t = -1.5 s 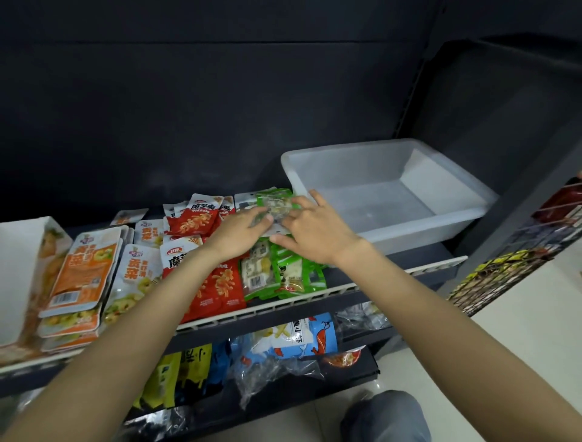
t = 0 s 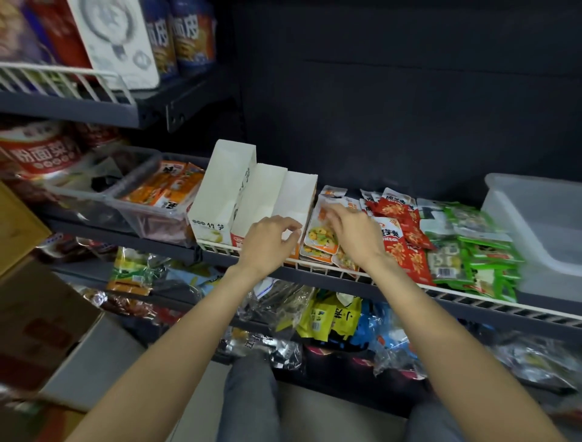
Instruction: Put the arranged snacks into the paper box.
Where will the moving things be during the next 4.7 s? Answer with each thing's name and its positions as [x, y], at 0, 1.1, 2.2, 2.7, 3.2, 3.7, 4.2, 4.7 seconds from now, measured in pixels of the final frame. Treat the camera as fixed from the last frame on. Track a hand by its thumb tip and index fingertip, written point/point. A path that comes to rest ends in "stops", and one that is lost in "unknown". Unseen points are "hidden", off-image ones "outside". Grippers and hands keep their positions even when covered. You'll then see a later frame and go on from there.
white and orange snack packet: [324, 221] [289, 220] [282, 224] [283, 233] stops
white and orange snack packet: hidden hidden hidden [354, 228] [342, 229] [402, 219] [414, 200] [374, 182]
white and orange snack packet: hidden hidden hidden [333, 216] [333, 216] [346, 219] [349, 152] [303, 214]
left hand: [298, 228]/[301, 224] [280, 225]/[279, 223] [268, 220]/[271, 216] [349, 230]/[342, 209] [325, 249]/[325, 227] [340, 255]/[327, 208] [329, 173]/[325, 159] [291, 210]/[284, 213]
right hand: [329, 209]/[327, 199] [320, 230]/[346, 213] [297, 235]/[288, 229] [349, 241]/[358, 238] [340, 238]/[353, 215] [404, 225]/[405, 212] [413, 208]/[428, 194] [377, 190]/[395, 171]

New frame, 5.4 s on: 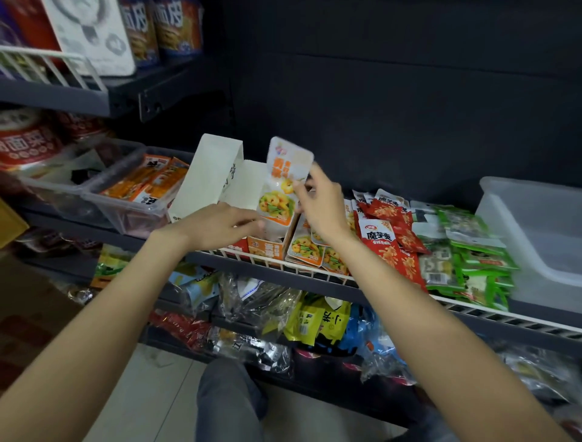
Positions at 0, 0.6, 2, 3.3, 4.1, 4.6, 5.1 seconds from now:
white and orange snack packet: [284, 182] [270, 225] [273, 217] hidden hidden hidden hidden
white and orange snack packet: hidden hidden hidden [321, 187] [231, 138] [291, 166] [275, 195]
white and orange snack packet: hidden hidden [344, 219] [334, 213] [278, 191] [273, 222] [273, 222]
left hand: [263, 227]/[267, 231] [259, 235]/[259, 222] [264, 201]/[270, 201] [309, 196]/[312, 192] [227, 147]/[216, 129] [291, 159]/[301, 144] [257, 207]/[259, 192]
right hand: [297, 179]/[296, 165] [280, 226]/[277, 233] [282, 212]/[278, 207] [333, 216]/[335, 210] [282, 201]/[285, 198] [309, 150]/[311, 141] [285, 193]/[281, 189]

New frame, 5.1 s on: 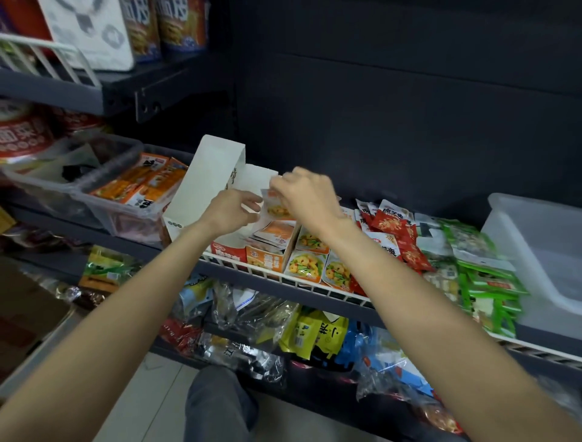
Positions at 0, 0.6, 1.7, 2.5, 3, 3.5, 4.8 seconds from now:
white and orange snack packet: [277, 205] hidden [278, 229] hidden hidden hidden hidden
white and orange snack packet: [314, 240] [314, 240] [330, 225] [288, 168] [296, 184] [299, 199] [274, 229]
white and orange snack packet: [350, 231] [350, 231] [350, 231] [322, 239] [337, 223] [356, 152] [280, 219]
left hand: [258, 215]/[260, 199] [303, 197]/[313, 189] [325, 250]/[320, 201] [283, 179]/[277, 161] [285, 196]/[282, 189] [283, 200]/[285, 196] [323, 253]/[321, 236]
right hand: [288, 203]/[285, 198] [349, 223]/[341, 213] [339, 237]/[344, 236] [310, 241]/[308, 242] [340, 214]/[354, 191] [358, 165]/[365, 154] [339, 262]/[338, 236]

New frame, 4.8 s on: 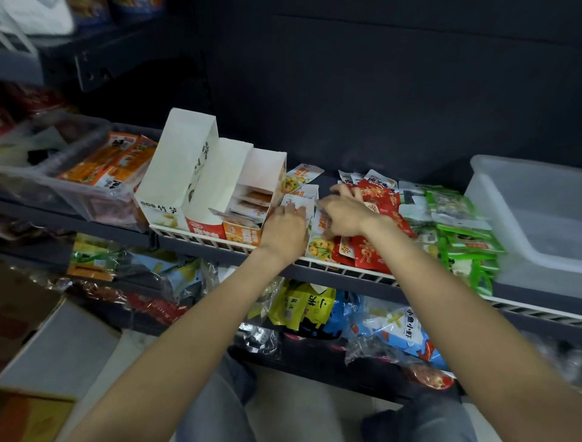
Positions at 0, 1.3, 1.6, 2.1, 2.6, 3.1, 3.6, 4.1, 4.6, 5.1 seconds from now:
white and orange snack packet: [296, 212] [245, 124] [263, 161] [254, 192] [254, 193] [254, 194] hidden hidden hidden hidden
white and orange snack packet: [321, 239] [297, 218] [335, 159] [316, 104] [250, 166] [258, 184] hidden hidden hidden hidden
white and orange snack packet: hidden hidden [294, 229] [294, 229] [294, 229] [309, 225] [321, 222] [357, 197] [366, 170] [356, 161]
white and orange snack packet: hidden hidden hidden hidden hidden hidden [297, 213] [312, 208] [285, 114] [256, 159]
left hand: [303, 226]/[301, 209] [248, 136]/[246, 122] [260, 162]/[262, 153] [239, 190]/[257, 181] [238, 195]/[243, 188] [307, 209]/[315, 191] [304, 234]/[289, 211] [304, 228]/[303, 193] [283, 124]/[280, 106] [251, 168]/[256, 161]
right hand: [320, 234]/[318, 208] [305, 220]/[305, 212] [347, 166]/[346, 159] [333, 121]/[337, 112] [272, 166]/[266, 165] [316, 216]/[328, 205] [320, 223]/[342, 199] [354, 199]/[371, 182] [358, 177]/[377, 167] [348, 172]/[367, 161]

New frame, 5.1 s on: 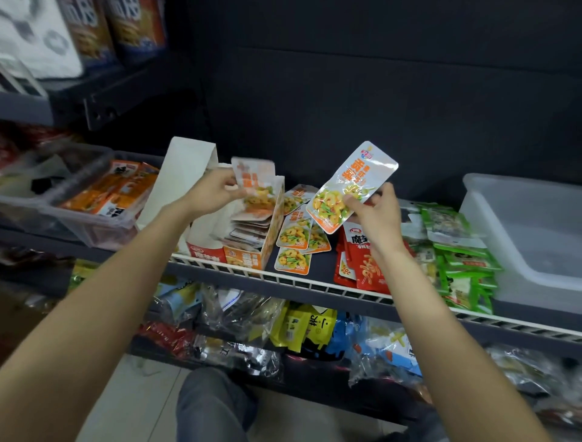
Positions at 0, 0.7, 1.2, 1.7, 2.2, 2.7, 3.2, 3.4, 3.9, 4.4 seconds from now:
white and orange snack packet: [352, 187] [254, 196] [260, 182] [266, 181] [266, 181] [266, 181] hidden hidden hidden hidden
white and orange snack packet: [256, 183] [256, 217] [259, 196] [262, 195] [262, 195] [262, 195] hidden hidden hidden hidden
white and orange snack packet: [296, 231] [296, 231] [296, 231] [300, 227] [305, 223] [312, 215] [254, 139] [253, 172] [264, 176] [265, 192]
white and orange snack packet: [318, 241] [318, 241] [318, 241] [318, 241] [318, 241] [333, 238] [345, 168] [344, 169] [334, 141] [314, 126]
left hand: [250, 192]/[255, 186] [246, 220]/[248, 213] [247, 194]/[251, 190] [309, 219]/[316, 206] [305, 245]/[301, 235] [310, 229]/[294, 198] [254, 149]/[251, 132] [250, 176]/[252, 176] [248, 185]/[253, 182] [259, 179]/[270, 174]
right hand: [345, 195]/[362, 185] [272, 198]/[270, 194] [275, 179]/[268, 179] [326, 221]/[319, 208] [312, 230]/[317, 205] [334, 227]/[332, 217] [344, 184]/[344, 173] [344, 185]/[345, 173] [337, 158]/[338, 153] [319, 142]/[320, 140]

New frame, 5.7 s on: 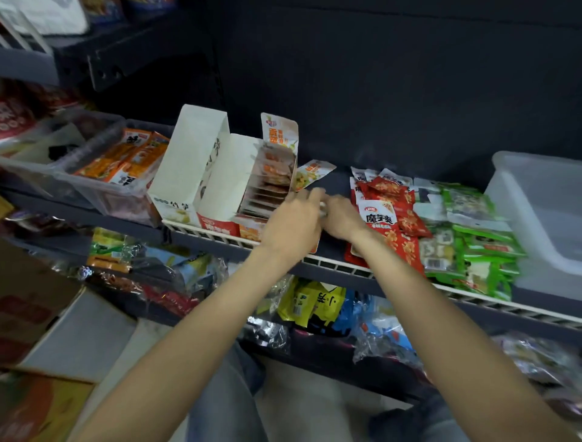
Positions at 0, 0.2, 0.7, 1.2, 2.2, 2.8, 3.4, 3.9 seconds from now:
white and orange snack packet: [316, 228] [315, 243] [350, 157] [285, 105] [270, 145] [277, 147] [277, 147] hidden
white and orange snack packet: [312, 173] [312, 173] [312, 173] [312, 173] [312, 173] [313, 169] [319, 204] [285, 131]
left hand: [317, 210]/[323, 186] [324, 200]/[328, 184] [331, 177]/[309, 140] [261, 142]/[252, 124] [245, 174]/[250, 160] [272, 150]/[277, 126] [263, 159]/[265, 133] [253, 180]/[259, 176]
right hand: [315, 217]/[317, 208] [315, 226]/[318, 214] [330, 187]/[373, 137] [299, 120]/[301, 127] [292, 143]/[290, 142] [299, 189]/[293, 179] [310, 206]/[328, 187] [283, 136]/[283, 124]

